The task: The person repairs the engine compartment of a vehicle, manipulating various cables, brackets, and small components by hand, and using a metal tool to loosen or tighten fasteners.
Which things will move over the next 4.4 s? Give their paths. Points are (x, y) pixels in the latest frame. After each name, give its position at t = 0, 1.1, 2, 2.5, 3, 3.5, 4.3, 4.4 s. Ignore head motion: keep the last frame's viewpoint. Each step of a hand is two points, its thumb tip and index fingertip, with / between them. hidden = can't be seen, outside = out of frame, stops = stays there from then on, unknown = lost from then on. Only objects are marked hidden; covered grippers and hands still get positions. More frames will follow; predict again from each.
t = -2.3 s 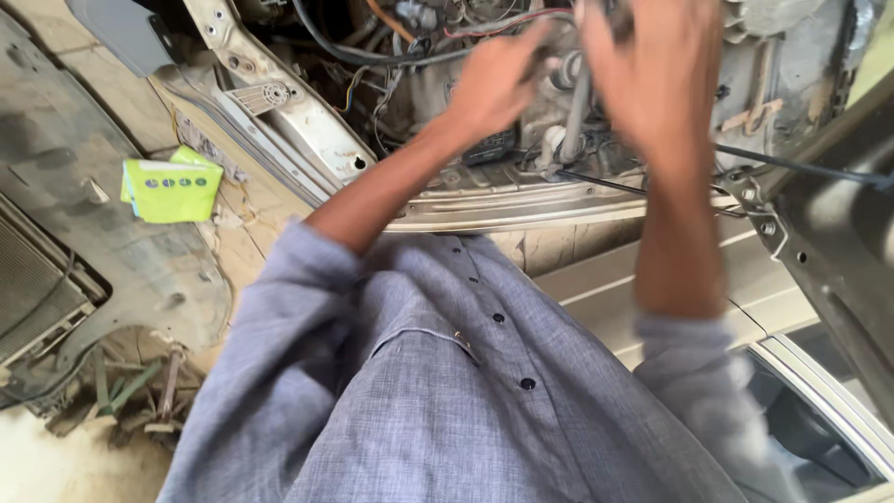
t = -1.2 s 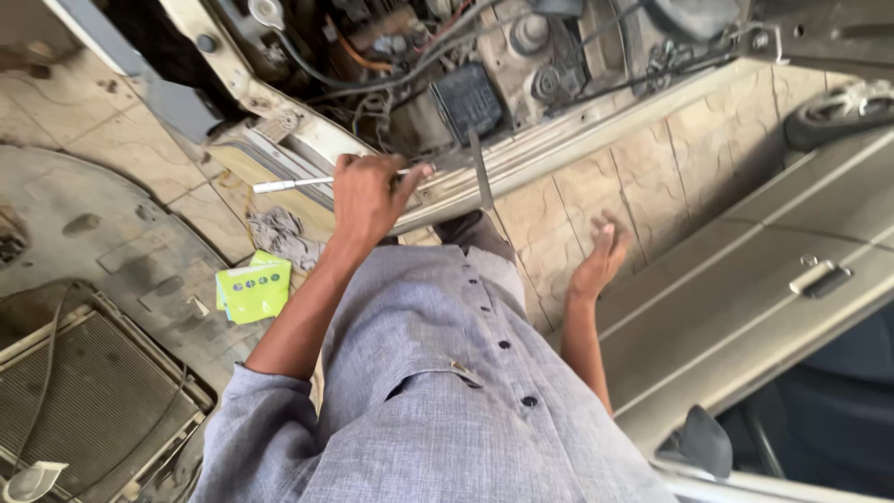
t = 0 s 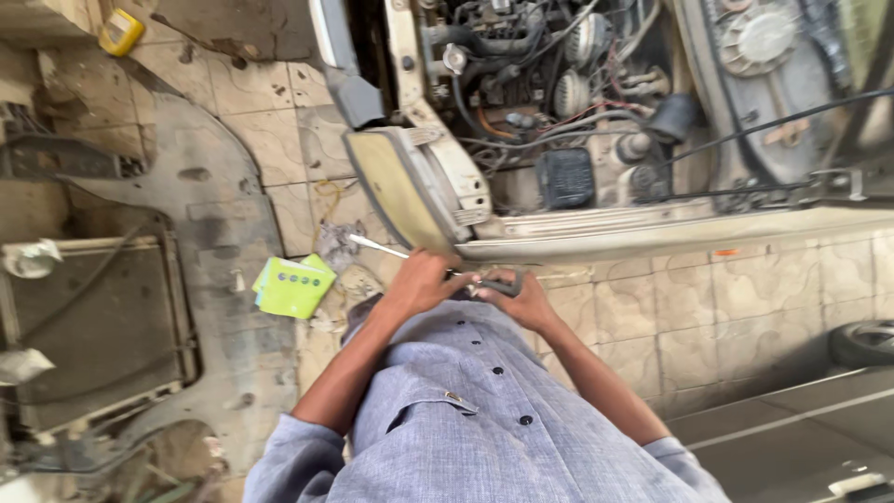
T-handle socket wrench: (426, 263) (267, 234) (240, 73) outside outside outside outside outside
left hand: (472, 280)/(463, 270) (283, 236)/(285, 231) (263, 78)/(269, 78) outside outside outside outside outside
right hand: (480, 294)/(482, 287) (293, 238)/(300, 230) (286, 101)/(298, 94) (244, 18)/(272, 11) (264, 4)/(290, 1) outside outside outside/(398, 4)

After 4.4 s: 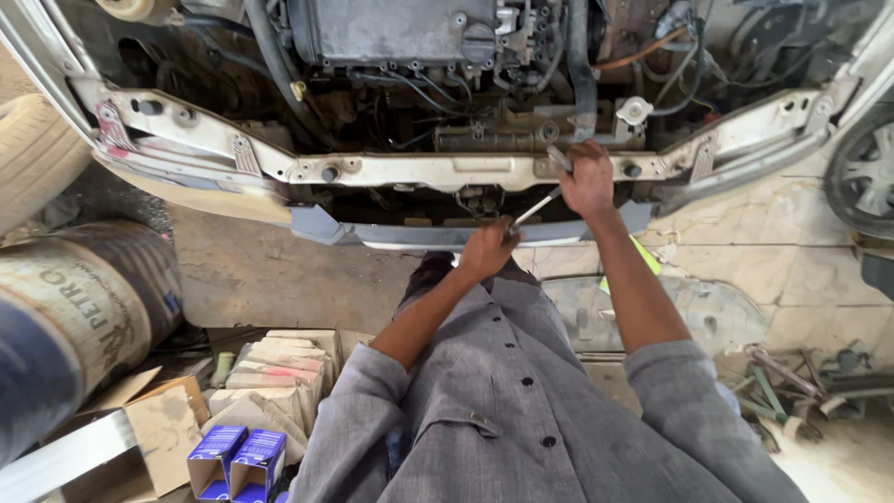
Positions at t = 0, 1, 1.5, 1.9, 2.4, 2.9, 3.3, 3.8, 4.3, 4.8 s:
T-handle socket wrench: (522, 219) (520, 194) stops
black spark plug wire: hidden (437, 93) (456, 103) (435, 65) (431, 87) (454, 42) (445, 51) stops
black spark plug wire: hidden hidden hidden hidden hidden hidden (441, 97) (422, 91) (448, 73) (437, 86)
left hand: (521, 235)/(510, 231) (504, 100)/(500, 93) (534, 88)/(530, 77) (524, 49)/(520, 44) (498, 111)/(502, 105) (457, 5)/outside (423, 114)/(420, 85) (403, 114)/(404, 93) (460, 89)/(456, 83) (548, 55)/(541, 74)
right hand: (560, 164)/(567, 164) (551, 140)/(561, 140) stops

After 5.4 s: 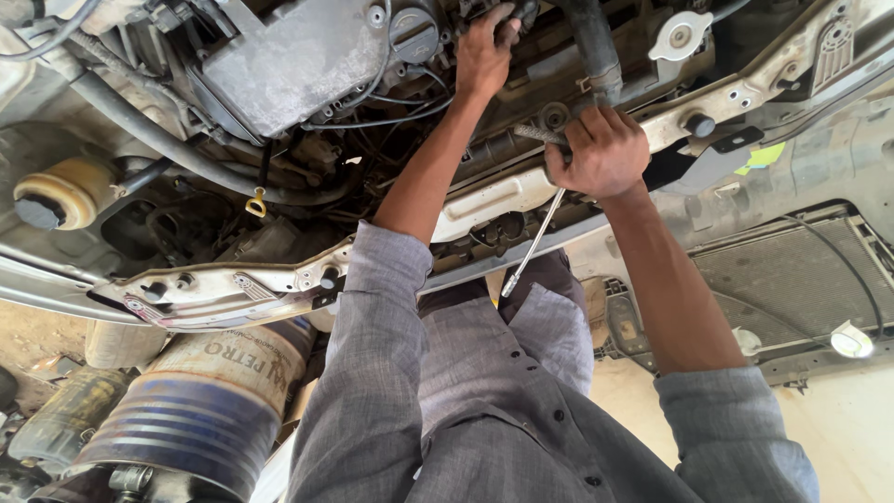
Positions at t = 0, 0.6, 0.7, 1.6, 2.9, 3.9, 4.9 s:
black spark plug wire: (416, 115) (425, 110) (427, 110) (429, 108) (429, 107) (469, 61) (469, 61)
left hand: (517, 25)/(510, 6) (514, 21)/(511, 9) (512, 24)/(506, 11) (517, 24)/(514, 10) outside/(481, 2) (429, 105)/(452, 86) (431, 93)/(458, 63)

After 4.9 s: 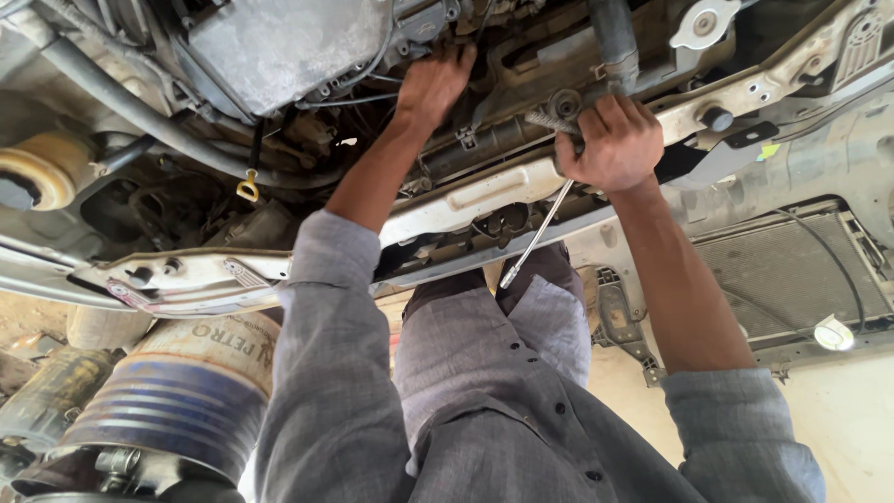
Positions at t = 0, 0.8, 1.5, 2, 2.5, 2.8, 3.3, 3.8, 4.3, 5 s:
black spark plug wire: hidden (368, 93) (372, 88) (409, 98) (425, 98) (407, 89) (429, 95) (459, 82) stops
left hand: (434, 76)/(463, 44) (388, 70)/(370, 47) (352, 4)/(356, 11) (522, 12)/outside (544, 58)/(540, 46) (453, 71)/(468, 43) (414, 67)/(414, 75) (412, 83)/(431, 60) (405, 68)/(422, 43) (450, 60)/(505, 49)

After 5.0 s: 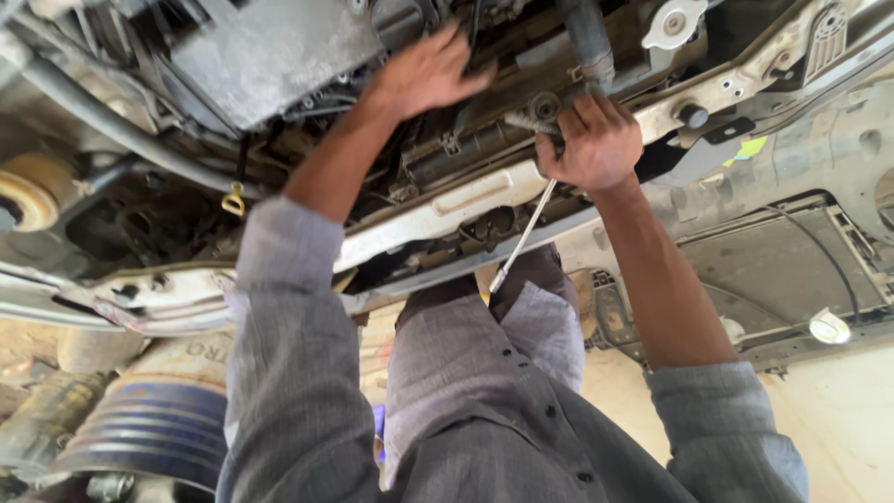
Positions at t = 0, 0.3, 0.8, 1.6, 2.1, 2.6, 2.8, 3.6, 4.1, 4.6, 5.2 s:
black spark plug wire: hidden hidden hidden outside (399, 17) stops
black spark plug wire: (443, 90) (444, 88) (444, 88) (444, 88) (444, 88) (412, 98) (402, 101) (400, 99) (392, 106) stops
left hand: (433, 67)/(487, 55) (433, 11)/outside (470, 35)/(467, 17) outside outside (462, 28)/(469, 22) (483, 57)/(483, 53) (519, 2)/outside outside outside outside

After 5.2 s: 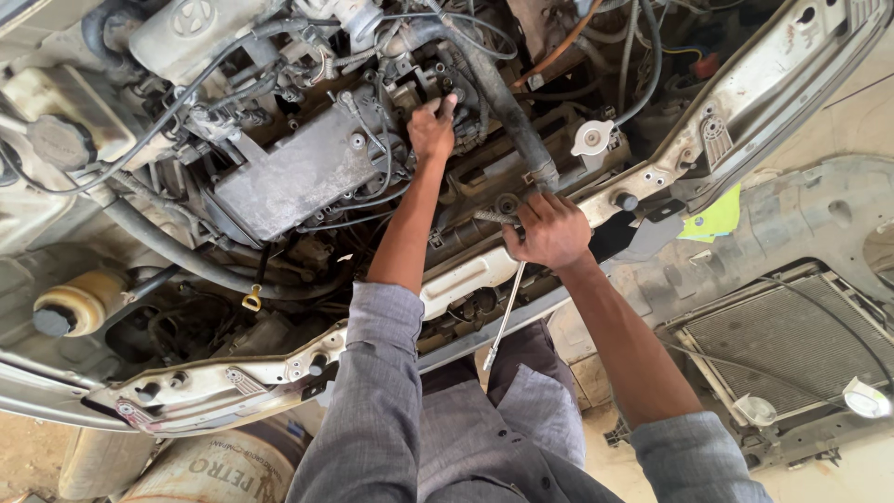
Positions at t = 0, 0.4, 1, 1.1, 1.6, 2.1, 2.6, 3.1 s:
black spark plug wire: (384, 215) (378, 216) (384, 214) (385, 216) (381, 217) (417, 200) (430, 184) (430, 184)
left hand: (451, 96)/(438, 98) (442, 93)/(433, 101) (460, 101)/(448, 93) (459, 99)/(442, 94) (459, 98)/(444, 105) (463, 104)/(459, 98) (379, 113)/(367, 94) (362, 115)/(354, 114)

